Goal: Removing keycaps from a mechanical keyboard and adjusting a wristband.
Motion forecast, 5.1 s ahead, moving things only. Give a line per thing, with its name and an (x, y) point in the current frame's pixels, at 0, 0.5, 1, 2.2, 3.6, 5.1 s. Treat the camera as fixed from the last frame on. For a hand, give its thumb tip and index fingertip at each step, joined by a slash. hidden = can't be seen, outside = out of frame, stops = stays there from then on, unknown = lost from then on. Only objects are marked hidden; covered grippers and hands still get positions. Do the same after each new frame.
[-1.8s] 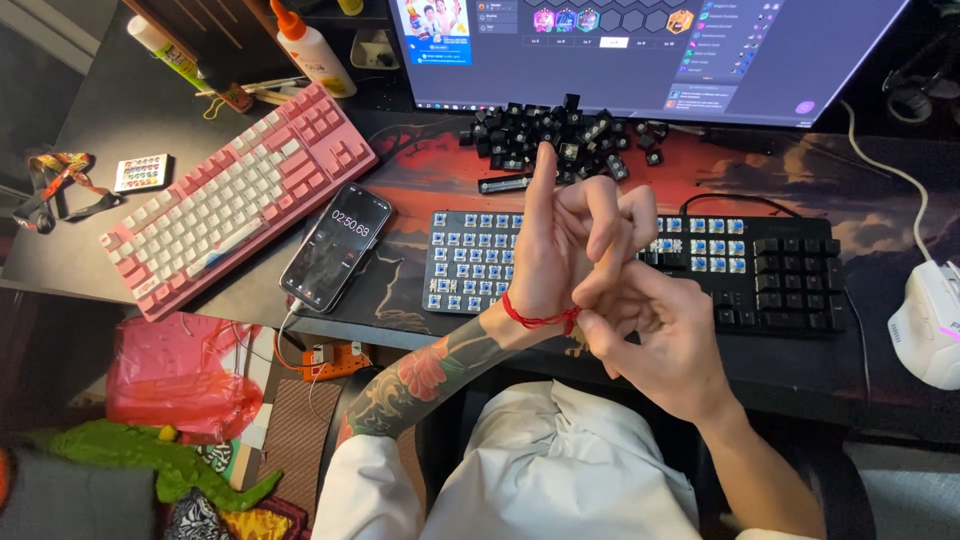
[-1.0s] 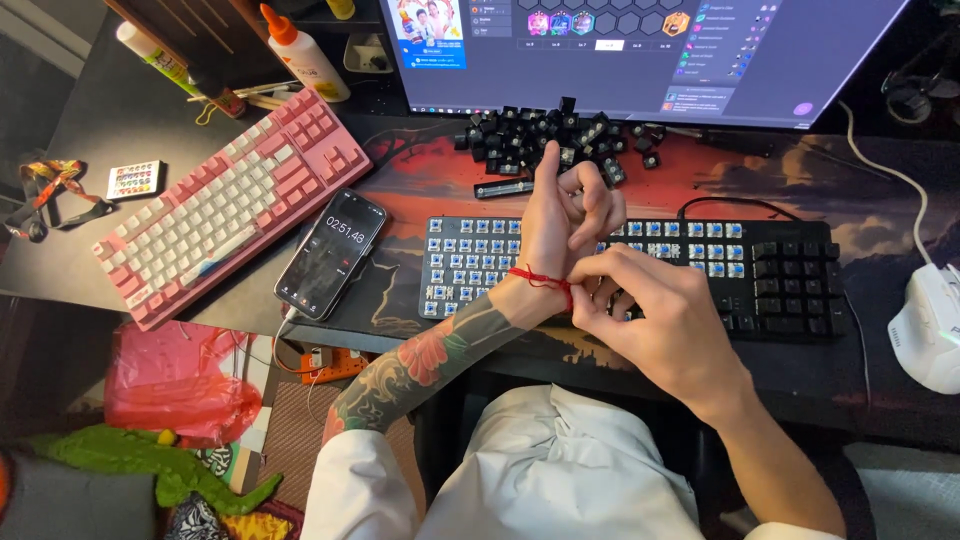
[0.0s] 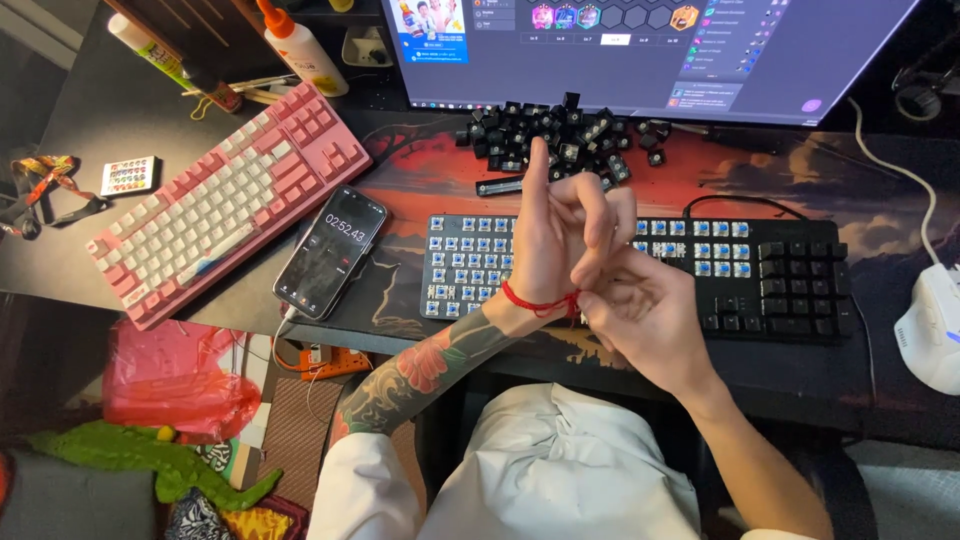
left hand: (523, 153)/(587, 244) (543, 153)/(581, 223) (556, 166)/(558, 211) (553, 165)/(552, 214) (515, 160)/(541, 230) (552, 142)/(567, 184)
right hand: (579, 294)/(581, 290) (585, 300)/(587, 299) (595, 284)/(599, 292) (604, 287)/(596, 305) (566, 316)/(567, 317) (566, 291)/(570, 304)

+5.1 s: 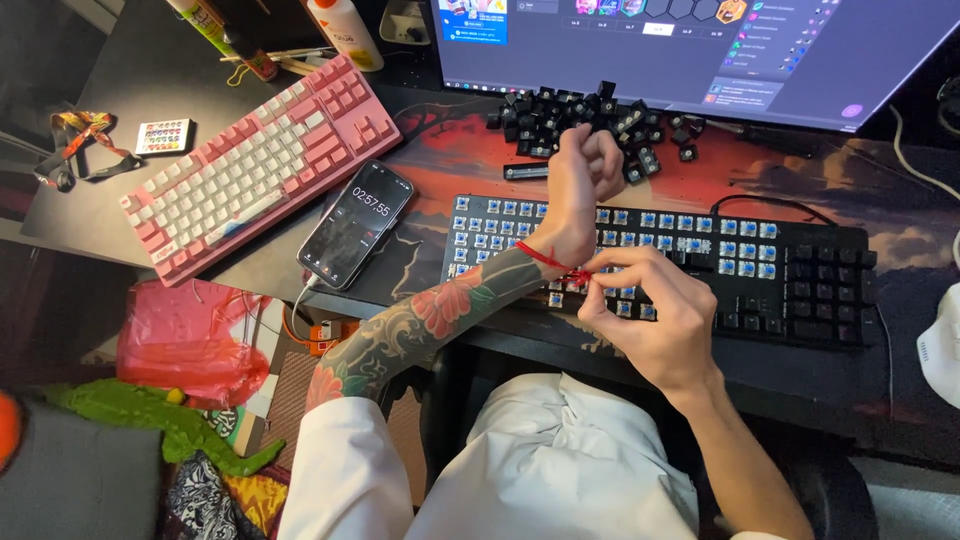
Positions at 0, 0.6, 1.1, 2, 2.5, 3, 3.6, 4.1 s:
left hand: (588, 128)/(600, 171) (584, 117)/(606, 155) (586, 109)/(607, 149) (601, 102)/(619, 150) (603, 98)/(614, 144) (600, 101)/(611, 148) (598, 98)/(606, 143) (605, 105)/(611, 145)
right hand: (592, 275)/(595, 288) (592, 283)/(578, 269) (596, 286)/(590, 288) (606, 308)/(617, 324) (566, 268)/(586, 238) (557, 258)/(570, 258) (591, 293)/(597, 295) (585, 279)/(592, 257)

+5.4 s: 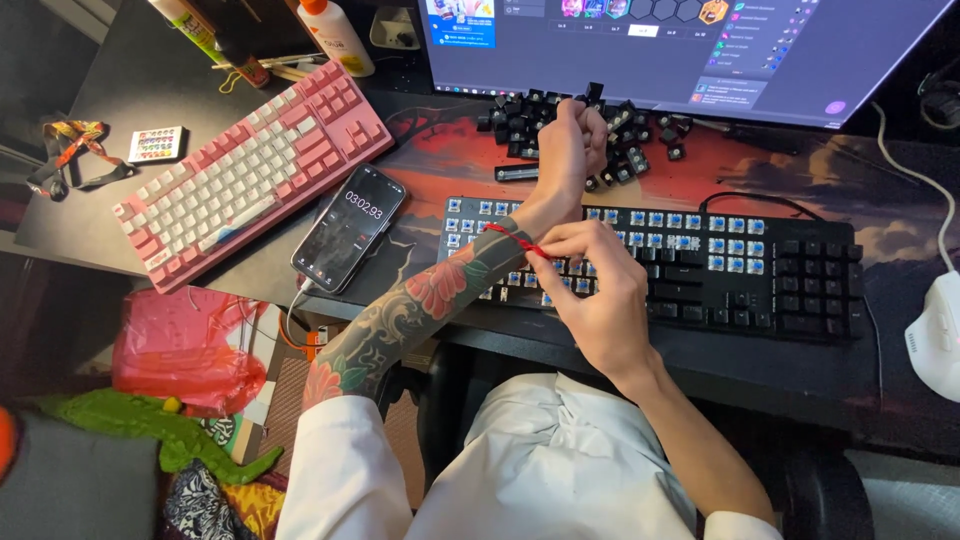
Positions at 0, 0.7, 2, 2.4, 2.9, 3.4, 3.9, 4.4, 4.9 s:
left hand: (577, 108)/(591, 146) (575, 104)/(601, 142) (572, 107)/(588, 146) (603, 101)/(616, 161) (630, 86)/(635, 175) (562, 63)/(571, 161) (532, 67)/(547, 153) (530, 81)/(546, 171) (509, 101)/(544, 183)
right hand: (534, 254)/(548, 256) (543, 257)/(534, 251) (590, 249)/(592, 278) (606, 227)/(598, 227) (608, 190)/(630, 199) (564, 238)/(584, 214) (568, 273)/(569, 246) (567, 301)/(564, 296) (569, 304)/(570, 311)

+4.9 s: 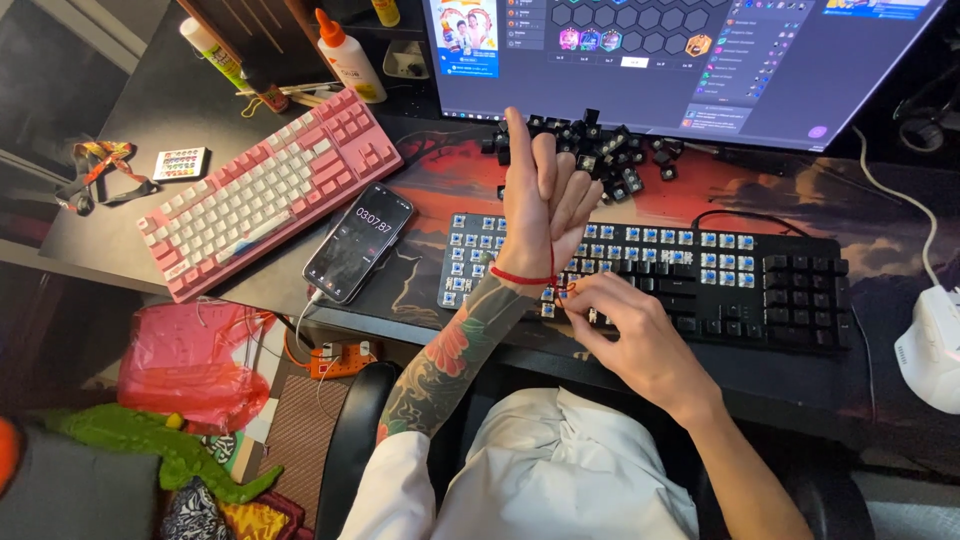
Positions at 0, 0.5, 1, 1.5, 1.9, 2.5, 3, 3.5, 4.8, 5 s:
left hand: (508, 120)/(540, 194) (515, 115)/(529, 193) (552, 128)/(555, 213) (567, 141)/(575, 204) (556, 149)/(570, 195) (541, 150)/(552, 200) (536, 144)/(556, 203) (557, 135)/(571, 197) (596, 319)/(615, 330) (541, 224)/(631, 314)
right hand: (565, 309)/(566, 315) (586, 302)/(579, 300) (588, 274)/(589, 271) (557, 262)/(557, 258) (553, 259)/(551, 253) (549, 281)/(537, 259) (567, 274)/(559, 265) (574, 312)/(567, 318) (601, 306)/(588, 313) (589, 293)/(573, 300)

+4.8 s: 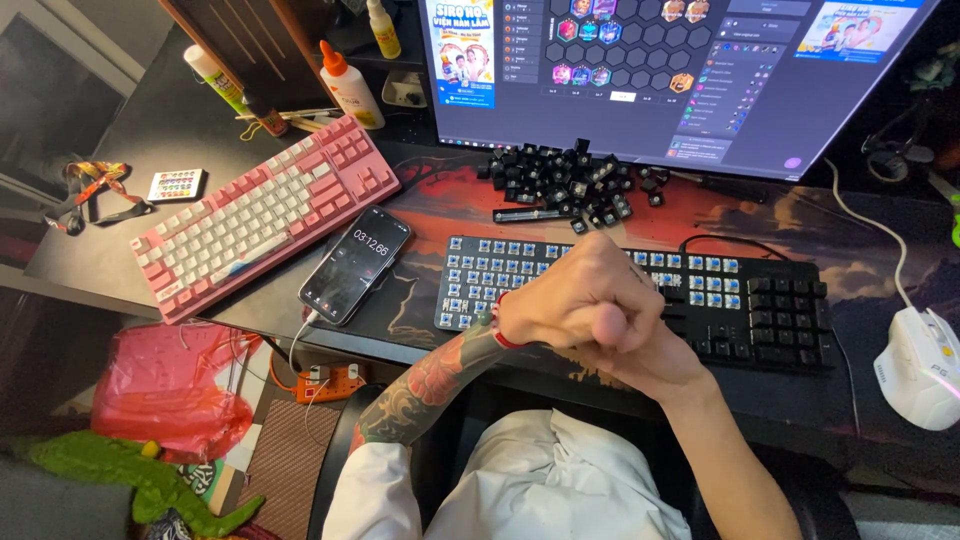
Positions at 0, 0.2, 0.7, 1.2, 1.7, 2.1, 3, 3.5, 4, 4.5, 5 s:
white wired gaming mouse: (919, 369) (919, 369) (919, 369) (919, 369) (919, 369) (911, 352) (921, 340) (933, 342) (933, 339) (909, 336) (913, 340)
left hand: (599, 335)/(612, 347) (545, 246)/(627, 331) (514, 171)/(617, 198) (536, 161)/(598, 194) (596, 178)/(623, 250) (548, 231)/(532, 279) (509, 245)/(501, 286) (500, 243)/(507, 286) (508, 245)/(507, 291) (516, 247)/(501, 292) (518, 248)/(502, 292)
right hand: (595, 325)/(582, 332) (584, 312)/(569, 319) (558, 334)/(547, 344) (555, 346)/(546, 355) (583, 346)/(563, 339) (877, 354)/(893, 306) (899, 349)/(934, 315) (912, 351)/(952, 319) (913, 349)/(953, 324) (892, 350)/(925, 316) (894, 353)/(917, 323)

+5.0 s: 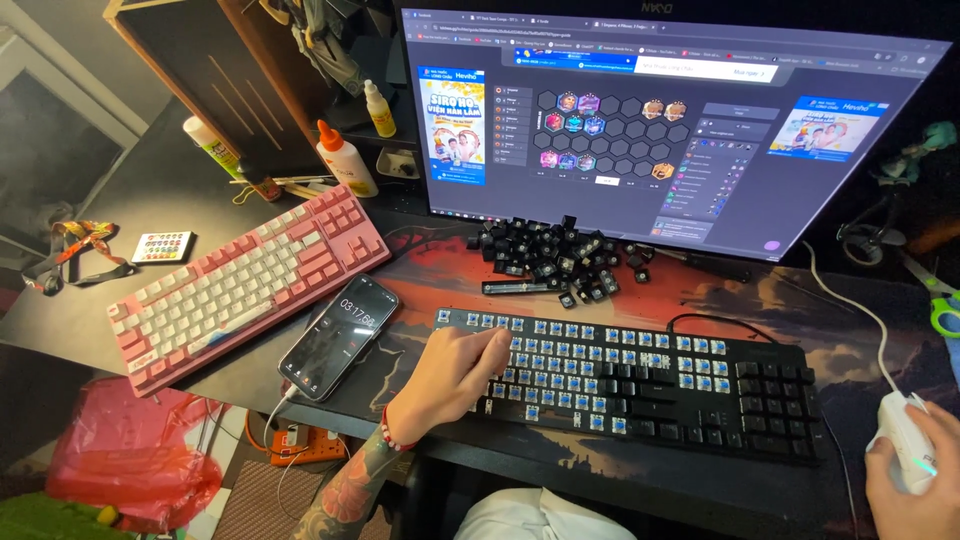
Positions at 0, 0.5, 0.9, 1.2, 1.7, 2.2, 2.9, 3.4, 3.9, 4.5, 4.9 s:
white wired gaming mouse: (905, 440) (912, 436) (916, 446) (935, 480) (935, 480) (935, 480) (908, 441) stops
left hand: (505, 335)/(488, 376) (504, 335)/(490, 380) (466, 338)/(503, 396) (524, 408)/(570, 472) (479, 392)/(527, 482) (480, 351)/(509, 434) (519, 339)/(506, 394) (518, 342)/(496, 399) (524, 352)/(471, 379) stops
right hand: (886, 441)/(906, 411) (891, 431)/(911, 403) (909, 440)/(942, 416) (577, 475)/(577, 418) (517, 478)/(515, 451) (532, 505)/(536, 498) (889, 436)/(910, 403) (889, 451)/(906, 414) (890, 448)/(907, 413) stops

